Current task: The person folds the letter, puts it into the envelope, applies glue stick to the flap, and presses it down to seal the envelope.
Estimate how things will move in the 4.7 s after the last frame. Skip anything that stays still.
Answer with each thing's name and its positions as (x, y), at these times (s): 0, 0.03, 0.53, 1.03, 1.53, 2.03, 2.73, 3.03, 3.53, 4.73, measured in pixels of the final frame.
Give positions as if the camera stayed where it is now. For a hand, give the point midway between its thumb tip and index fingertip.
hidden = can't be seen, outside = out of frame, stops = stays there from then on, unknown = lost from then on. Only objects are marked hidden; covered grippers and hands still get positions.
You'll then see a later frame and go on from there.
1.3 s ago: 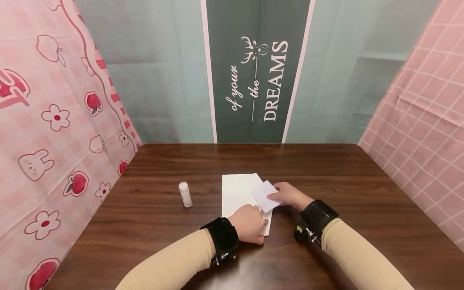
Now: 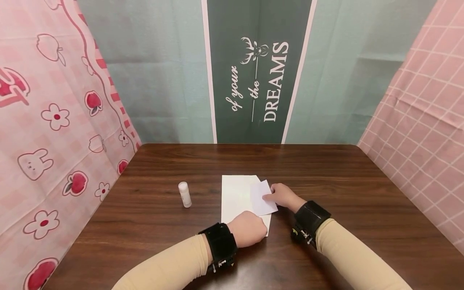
folded white letter: (263, 198) (263, 198) (263, 199) (259, 200) (255, 201) (259, 204) (261, 205) (266, 205) (270, 205) (265, 207)
white envelope: (244, 203) (244, 203) (244, 202) (242, 203) (239, 203) (243, 204) (245, 207) (250, 206) stops
left hand: (263, 236) (263, 236) (263, 241) (264, 240) (262, 238) (260, 237) (229, 221) (235, 220) (239, 221) (239, 220)
right hand: (273, 199) (273, 199) (273, 201) (271, 202) (266, 205) (270, 208) (271, 208) (276, 208) (279, 207) (273, 207)

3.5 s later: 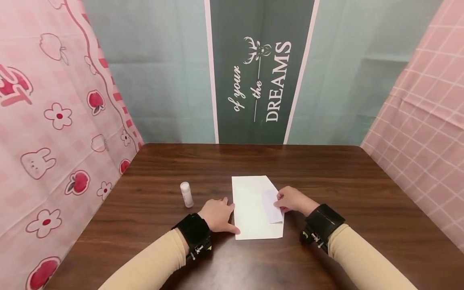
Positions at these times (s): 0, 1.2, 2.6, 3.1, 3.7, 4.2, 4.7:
right hand: (281, 208) (275, 208) (269, 206) stops

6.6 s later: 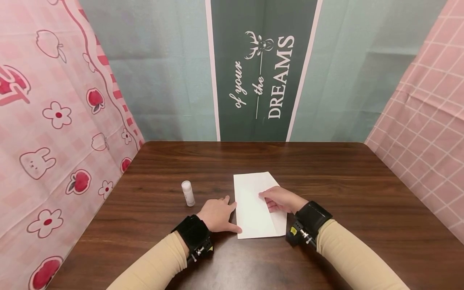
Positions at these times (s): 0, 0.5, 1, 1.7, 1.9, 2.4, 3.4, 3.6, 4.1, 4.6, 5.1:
right hand: (264, 200) (264, 200) (264, 199) (264, 197) (262, 195) (263, 192) (268, 204) (269, 203) (272, 203) (273, 206) (270, 210)

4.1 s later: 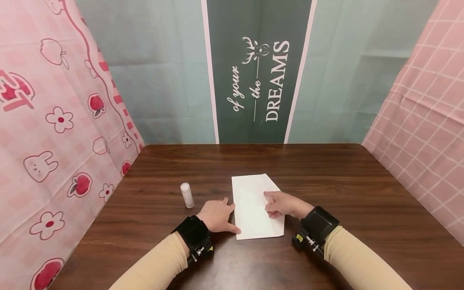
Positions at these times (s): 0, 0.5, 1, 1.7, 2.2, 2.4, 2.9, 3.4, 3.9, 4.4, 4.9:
white glue stick: (187, 196) (187, 196) (187, 196) (187, 196) (189, 197) (192, 196) (205, 194) (222, 193) (243, 197) (250, 202) (250, 203)
clear glue stick cap: (185, 187) (185, 187) (185, 187) (185, 187) (187, 188) (190, 188) (201, 187) (215, 188) (233, 194) (239, 200) (238, 202)
left hand: (241, 221) (241, 219) (239, 210) (192, 185) (192, 192) (195, 192) (208, 191) (224, 191) (244, 198) (248, 204) (244, 206)
right hand: (270, 205) (270, 207) (267, 211) (265, 210) (265, 209) (264, 209) (260, 207) (257, 204) (251, 199) (250, 205) (250, 207)

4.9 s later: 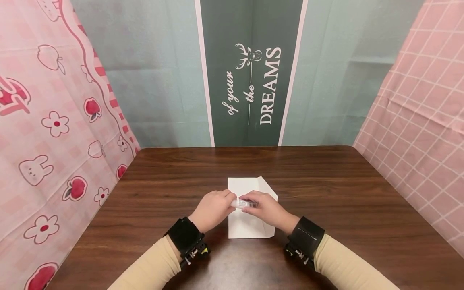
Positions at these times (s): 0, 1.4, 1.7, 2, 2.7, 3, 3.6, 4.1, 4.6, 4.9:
white glue stick: (244, 204) (245, 202) (245, 203) (245, 203) (247, 199) (247, 201) (253, 196) (258, 188) (255, 189) (253, 187)
clear glue stick cap: (233, 203) (204, 198) (192, 197) (186, 199) (187, 203) stops
left hand: (239, 207) (210, 199) (199, 199) (192, 202) (193, 201) (204, 194) (241, 204) (248, 212) stops
right hand: (245, 207) (246, 207) (246, 207) (246, 207) (248, 202) (248, 202) (256, 197) (263, 190) (256, 194) (255, 193)

